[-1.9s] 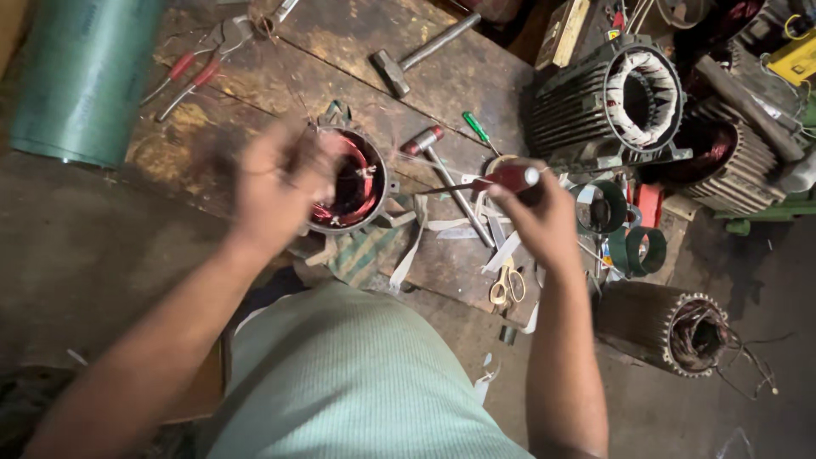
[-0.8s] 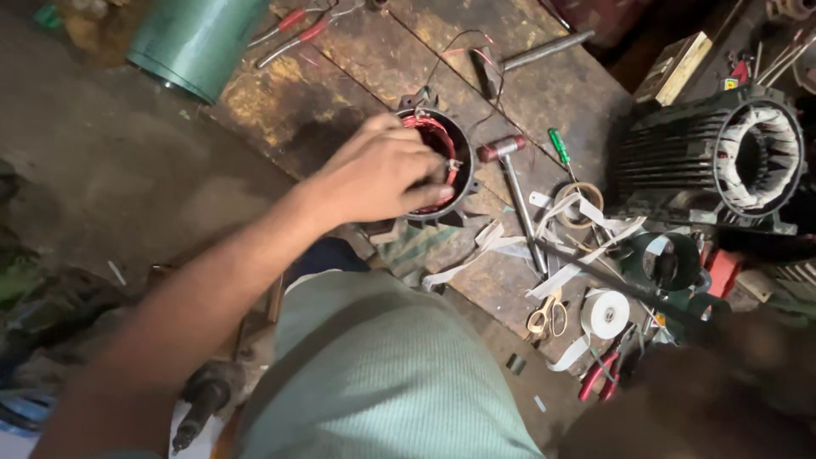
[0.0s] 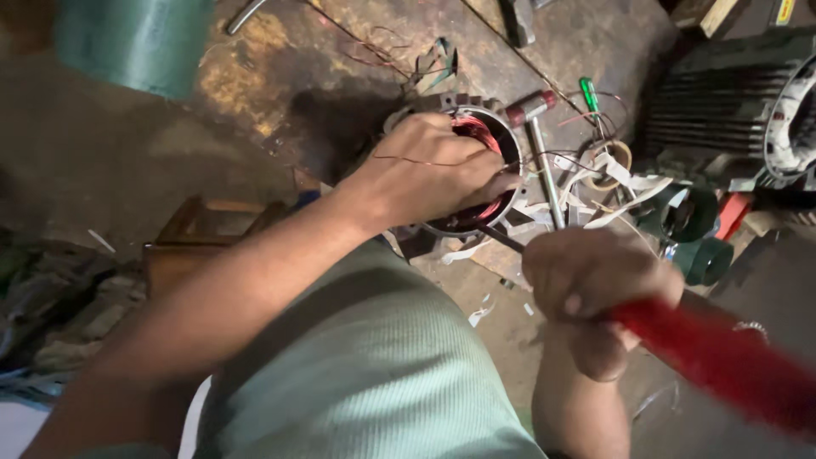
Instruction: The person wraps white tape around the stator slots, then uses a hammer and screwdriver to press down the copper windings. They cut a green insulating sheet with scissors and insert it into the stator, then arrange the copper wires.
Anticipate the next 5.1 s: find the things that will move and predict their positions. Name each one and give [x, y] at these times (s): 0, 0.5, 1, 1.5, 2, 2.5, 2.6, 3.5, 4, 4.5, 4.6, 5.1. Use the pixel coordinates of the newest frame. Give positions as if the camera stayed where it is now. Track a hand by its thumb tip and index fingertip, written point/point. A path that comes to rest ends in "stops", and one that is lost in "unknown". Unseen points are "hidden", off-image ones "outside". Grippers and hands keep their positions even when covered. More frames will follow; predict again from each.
large red-handled screwdriver: [644, 319] [641, 386] [544, 421] [636, 274] [568, 381] [597, 149] [618, 294] [622, 369] [632, 283] [640, 351] [642, 331] [566, 403]
left hand: [511, 181]/[475, 173] [512, 171]/[475, 165] [508, 183]/[467, 180] [507, 175]/[499, 125] [513, 158]/[498, 114] [502, 145]/[493, 108] [515, 143]/[494, 107] [521, 126]/[504, 115] [519, 126]/[506, 114] [522, 126]/[506, 114] [524, 122]/[506, 111] [521, 119]/[487, 120]
right hand: [630, 363]/[590, 310] [608, 354]/[590, 345] [505, 393]/[509, 380] [554, 236]/[553, 263] [528, 354]/[523, 344] [528, 122]/[524, 165] [564, 247]/[541, 259] [589, 344]/[566, 337] [576, 231]/[570, 250] [625, 315]/[586, 309] [618, 292]/[583, 294] [587, 380]/[532, 337]

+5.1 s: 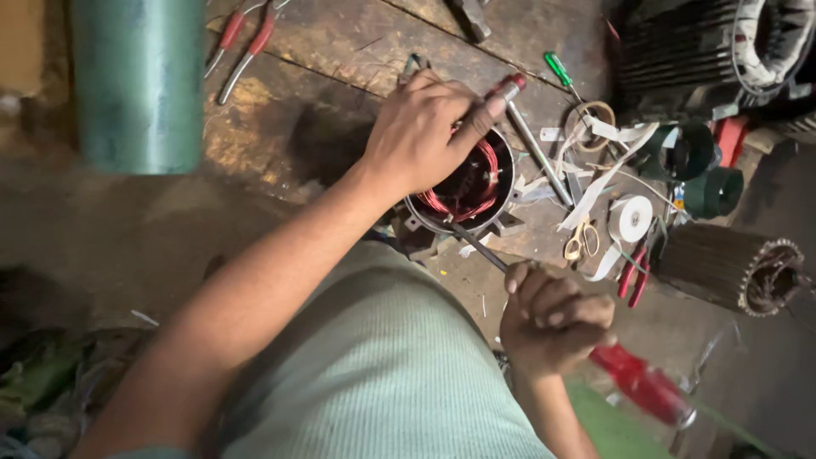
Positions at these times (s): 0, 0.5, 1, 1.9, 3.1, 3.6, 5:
small stator with copper windings: [459, 179] [453, 167] [441, 153] [447, 163] [442, 160] [444, 162] [446, 167]
large red-handled screwdriver: [602, 354] [730, 329] [793, 253] [644, 191] [504, 142] outside [701, 84]
left hand: [494, 110]/[465, 118] [405, 145]/[377, 108] [514, 209]/[509, 157] [475, 188]/[428, 124] [472, 200]/[430, 138] [466, 196]/[433, 141] [467, 204]/[433, 145]
right hand: [614, 328]/[556, 304] [795, 363]/[698, 319] outside/[800, 253] [651, 193]/[637, 157] [566, 207]/[570, 204] outside [692, 87]/[663, 111]

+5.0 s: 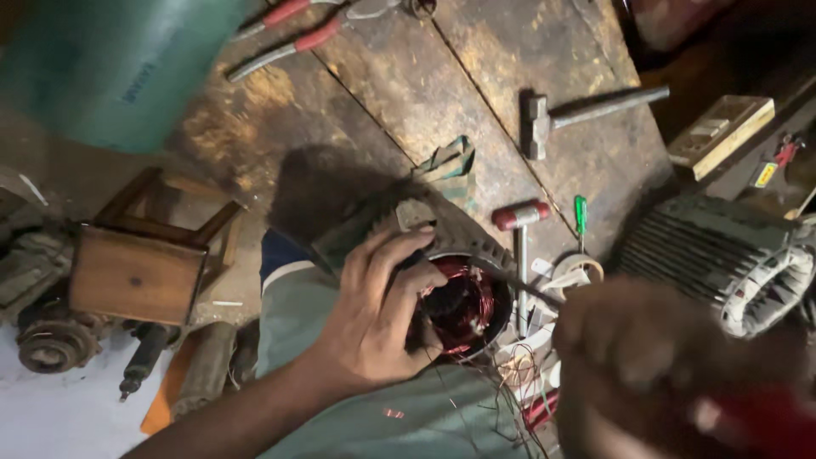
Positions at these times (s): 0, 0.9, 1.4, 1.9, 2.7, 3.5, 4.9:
small stator with copper windings: [436, 283] [434, 280] [435, 280] [434, 279] [440, 283] [451, 292] [452, 308]
large red-handled screwdriver: [720, 408] [716, 403] [639, 415] [634, 389] [679, 382] [694, 403] outside
left hand: [436, 335]/[436, 275] [448, 328]/[432, 265] [449, 327]/[425, 271] [455, 333]/[420, 266] [448, 324]/[416, 266] [430, 300]/[441, 260] [435, 326]/[442, 280]
right hand: [713, 409]/[669, 395] [705, 387]/[694, 336] [618, 413]/[616, 375] [609, 367]/[579, 357] [661, 362]/[635, 352] [684, 372]/[638, 365] outside

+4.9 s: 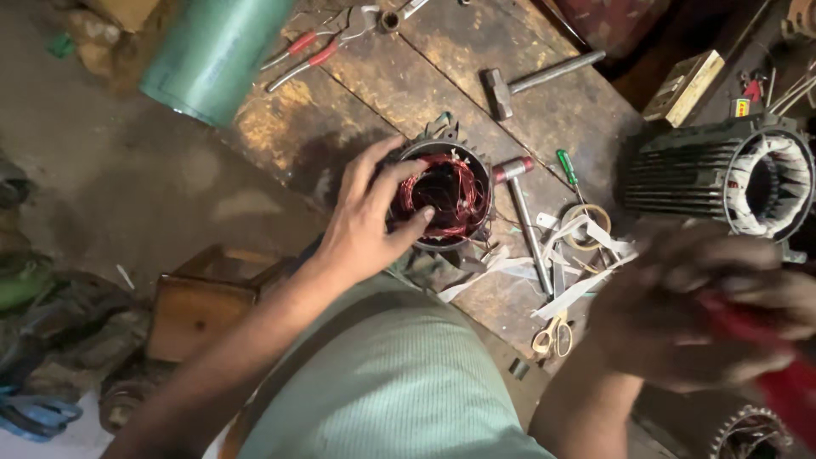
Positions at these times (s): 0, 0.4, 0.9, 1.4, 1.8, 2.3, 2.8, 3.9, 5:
large red-handled screwdriver: [727, 319] [606, 246] [598, 222] stops
left hand: [431, 215]/[422, 161] [437, 154]/[447, 130] [457, 207]/[485, 122] [474, 281]/[464, 189] [405, 206]/[448, 140] [512, 192]/[523, 168] [537, 66]/[534, 26] [591, 173]/[587, 139] [472, 60]/[464, 70]
right hand: [744, 295]/[718, 250] [637, 205]/[604, 199] [497, 257]/[514, 222] [547, 410]/[539, 408] outside [435, 258]/[466, 239] [399, 277]/[407, 253] [384, 224]/[399, 220] [465, 242]/[509, 181]

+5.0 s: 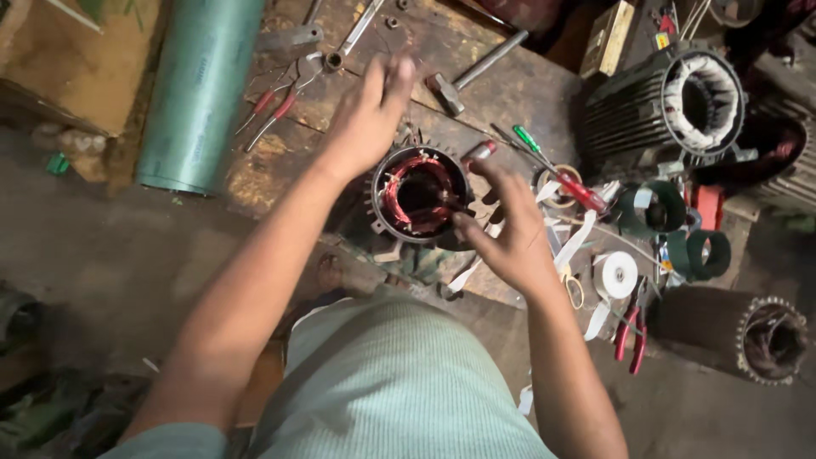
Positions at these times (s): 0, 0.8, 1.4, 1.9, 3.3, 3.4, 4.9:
green insulating sheet strip: [651, 209] [651, 209] [651, 209] [651, 209] [651, 209] [651, 209] [497, 210]
left hand: [412, 73]/[408, 83] [416, 321]/[401, 310] [393, 204]/[390, 197] [393, 216]/[390, 209] [402, 242]/[418, 206] [400, 247]/[424, 215] [501, 330]/[518, 298]
right hand: [454, 226]/[474, 163] [557, 56]/[536, 71] [460, 207]/[441, 187] [472, 197]/[442, 189] [478, 247]/[488, 224] [490, 281]/[496, 264] [534, 348]/[566, 339]

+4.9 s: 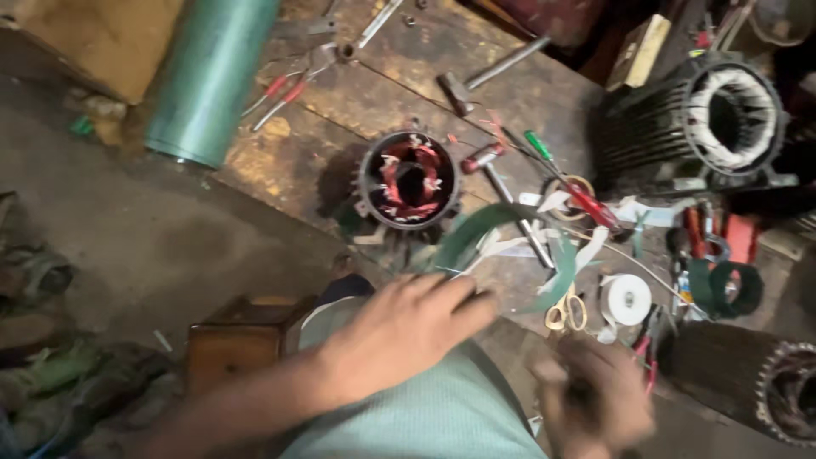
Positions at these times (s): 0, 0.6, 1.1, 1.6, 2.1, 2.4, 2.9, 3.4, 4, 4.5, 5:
green insulating sheet strip: [504, 219] [464, 232] [545, 277] [539, 306] [532, 275] [488, 262] [508, 225] [520, 200] [536, 201] [512, 240] [498, 259]
brass-handled scissors: [565, 301] [565, 301] [565, 301] [565, 301] [565, 301] [565, 301] [553, 309] [562, 320] [583, 288] [623, 290] [574, 324]
left hand: [467, 326]/[490, 294] [387, 197]/[380, 161] [479, 312]/[476, 298] [502, 280]/[499, 269] [535, 218]/[527, 222] [536, 246]/[524, 253] [581, 212]/[572, 226] [632, 209]/[615, 215] [674, 216]/[655, 221] [619, 249]/[612, 251] [603, 279]/[587, 274]
right hand: [508, 355]/[543, 348] [468, 239]/[483, 223] [487, 334]/[506, 321] [604, 331]/[594, 298] [576, 295]/[620, 271] [552, 291]/[586, 248] [552, 313]/[560, 316] [585, 347]/[545, 346] [590, 303]/[563, 310] [594, 299]/[590, 299] [594, 382]/[581, 351]

